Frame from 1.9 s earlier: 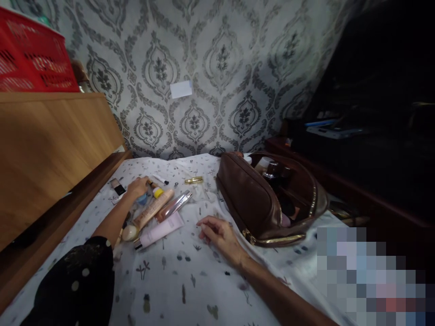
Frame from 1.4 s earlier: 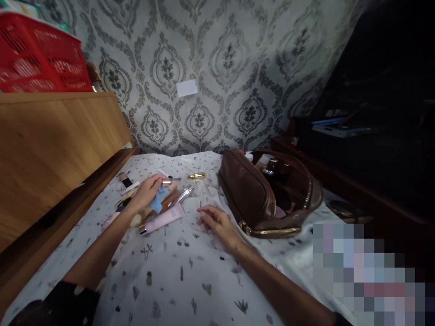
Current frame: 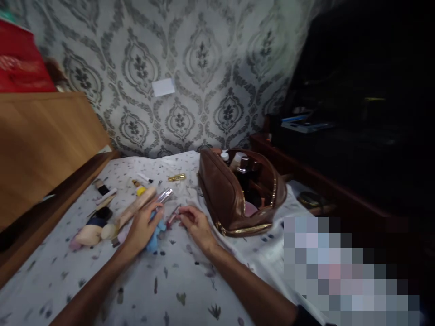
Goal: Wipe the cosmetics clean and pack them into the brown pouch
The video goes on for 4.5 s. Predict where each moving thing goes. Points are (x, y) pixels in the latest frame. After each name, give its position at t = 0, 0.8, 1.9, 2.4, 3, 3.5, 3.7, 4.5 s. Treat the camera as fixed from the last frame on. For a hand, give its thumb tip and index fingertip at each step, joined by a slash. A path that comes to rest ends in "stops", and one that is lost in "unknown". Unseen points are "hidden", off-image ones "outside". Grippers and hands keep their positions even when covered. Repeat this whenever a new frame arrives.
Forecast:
blue cleaning cloth: (156, 235) hidden (166, 239) (166, 235) (166, 231) (156, 238) (154, 240) (164, 242)
gold lipstick tube: (177, 177) (176, 177) (179, 213) (176, 209) (176, 215) (165, 225) (164, 225) (172, 215)
left hand: (161, 208)/(163, 207) (174, 180)/(172, 180) (167, 213)/(167, 210) (170, 214)/(167, 206) (165, 217)/(166, 210) (157, 208)/(158, 208) (158, 208)/(157, 209) (164, 211)/(169, 216)
right hand: (177, 215)/(177, 212) (178, 214)/(179, 211) (185, 200)/(188, 209) (186, 204)/(187, 203) (181, 209)/(184, 213) (162, 236)/(172, 229) (165, 236)/(170, 229) (163, 230)/(169, 226)

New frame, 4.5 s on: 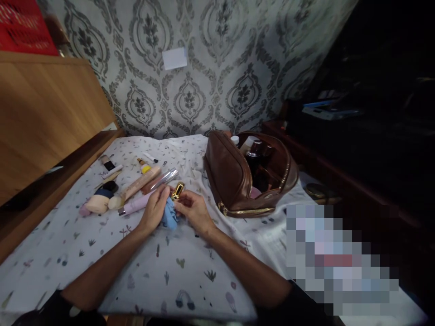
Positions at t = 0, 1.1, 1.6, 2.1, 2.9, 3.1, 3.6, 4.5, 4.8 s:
blue cleaning cloth: (169, 215) (168, 216) (180, 229) (195, 244) (195, 244) (196, 244) (201, 238) hidden hidden
gold lipstick tube: (178, 191) (181, 193) (203, 186) (265, 164) (257, 169) (252, 172) stops
right hand: (169, 204)/(175, 201) (186, 187)/(187, 187) (214, 183)/(212, 176) (267, 162)/(263, 159) (264, 169)/(255, 169) (260, 169)/(254, 170) (260, 169)/(255, 168) (262, 169)/(255, 167) (261, 165)/(253, 165)

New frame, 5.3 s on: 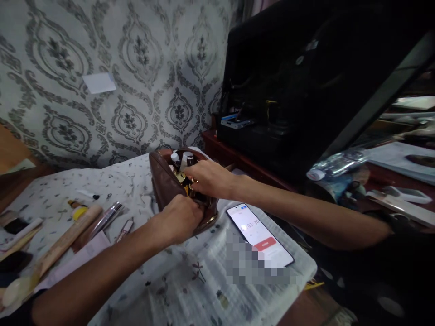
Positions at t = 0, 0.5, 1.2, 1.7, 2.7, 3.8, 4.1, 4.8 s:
blue cleaning cloth: hidden (153, 243) (145, 245) (142, 273) (141, 279) stops
gold lipstick tube: (188, 187) (188, 191) (156, 205) (189, 186) (189, 188) (193, 191) stops
left hand: (194, 220)/(196, 219) (167, 226)/(170, 208) (158, 208)/(161, 196) (153, 242)/(156, 242) (153, 249)/(156, 253) stops
right hand: (195, 181)/(190, 180) (187, 182)/(195, 183) (161, 211)/(140, 194) (197, 184)/(189, 179) (192, 183)/(187, 184) (205, 244)/(188, 236) (208, 251)/(191, 246) (202, 208)/(208, 214)

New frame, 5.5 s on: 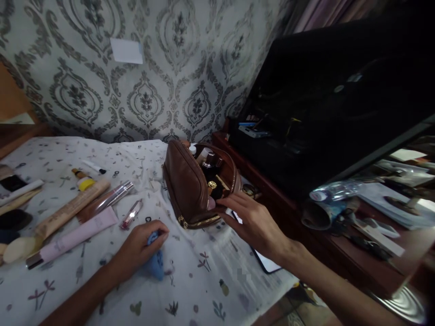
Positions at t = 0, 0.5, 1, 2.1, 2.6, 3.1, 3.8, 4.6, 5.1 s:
blue cleaning cloth: (155, 259) (154, 260) (108, 239) outside outside outside outside (116, 237) (113, 252)
short white and purple cream tube: hidden outside outside hidden hidden hidden outside (126, 229) (130, 250)
left hand: (167, 233)/(167, 239) (167, 235)/(169, 237) (110, 211)/(118, 210) outside unknown
right hand: (221, 210)/(215, 206) (180, 242)/(168, 242) (129, 224)/(126, 225) (128, 233)/(125, 234) (137, 234)/(125, 237) (130, 232)/(125, 234) (123, 237)/(121, 231) (126, 252)/(121, 229) (110, 280)/(119, 248)

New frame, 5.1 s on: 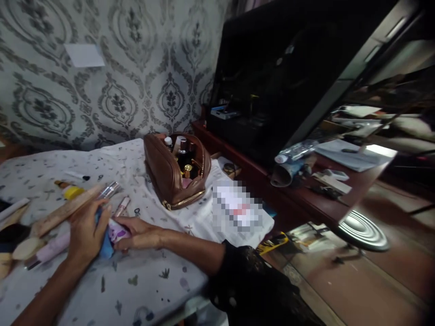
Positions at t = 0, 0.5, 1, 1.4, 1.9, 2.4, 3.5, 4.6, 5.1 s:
blue cleaning cloth: (105, 239) (102, 238) (107, 249) (89, 243) (71, 235) (16, 272) outside (98, 246) (89, 227)
short white and purple cream tube: (118, 232) (116, 225) (130, 195) (131, 196) (128, 199) (127, 203) (127, 217) (116, 217) (110, 219)
long pale pink tube: (52, 248) (52, 248) (52, 248) (52, 248) (46, 234) (42, 224) (28, 219) stops
long beige tube: (68, 210) (68, 210) (68, 210) (68, 210) (64, 205) (60, 201) (64, 195) stops
black round compact: (12, 234) (12, 234) (12, 234) (12, 234) (12, 234) outside (17, 204) stops
left hand: (108, 207)/(112, 203) (101, 203)/(101, 202) (124, 213)/(125, 205) (100, 209)/(107, 203) (81, 206)/(84, 197) (36, 237)/(41, 223) outside (106, 206)/(113, 208) (72, 202)/(86, 204)
right hand: (104, 257)/(111, 235) (109, 243)/(107, 222) (133, 196)/(138, 194) (132, 197)/(139, 194) (128, 201)/(137, 197) (125, 205)/(130, 202) (127, 221)/(130, 215) (104, 224)/(110, 216) (118, 214)/(119, 209)

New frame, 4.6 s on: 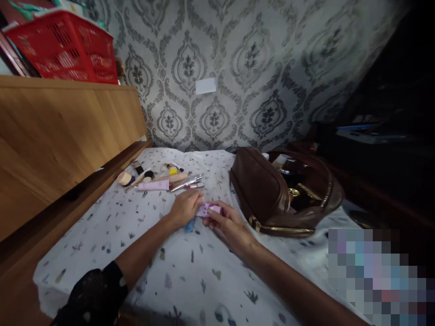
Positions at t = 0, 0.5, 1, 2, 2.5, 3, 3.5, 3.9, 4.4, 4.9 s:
blue cleaning cloth: (190, 225) (186, 208) (199, 214) (197, 203) (189, 197) (205, 206) (198, 203) (194, 201) stops
short white and purple cream tube: (209, 210) (206, 209) (211, 215) (214, 198) (207, 203) (215, 194) (208, 204) (209, 201) stops
left hand: (203, 197)/(204, 201) (183, 184)/(187, 189) (210, 216)/(206, 210) (198, 190)/(197, 189) (201, 192)/(197, 194) (214, 205)/(212, 207) (205, 195)/(209, 199) (204, 195)/(199, 194) (208, 200)/(201, 198) (207, 197)/(198, 197)
right hand: (206, 210)/(205, 207) (217, 208)/(211, 205) (216, 212)/(213, 211) (226, 204)/(225, 200) (210, 214)/(214, 214) (222, 205)/(219, 209) (217, 209)/(212, 216) (216, 207)/(211, 217) (220, 202)/(214, 211) (212, 213)/(220, 209)

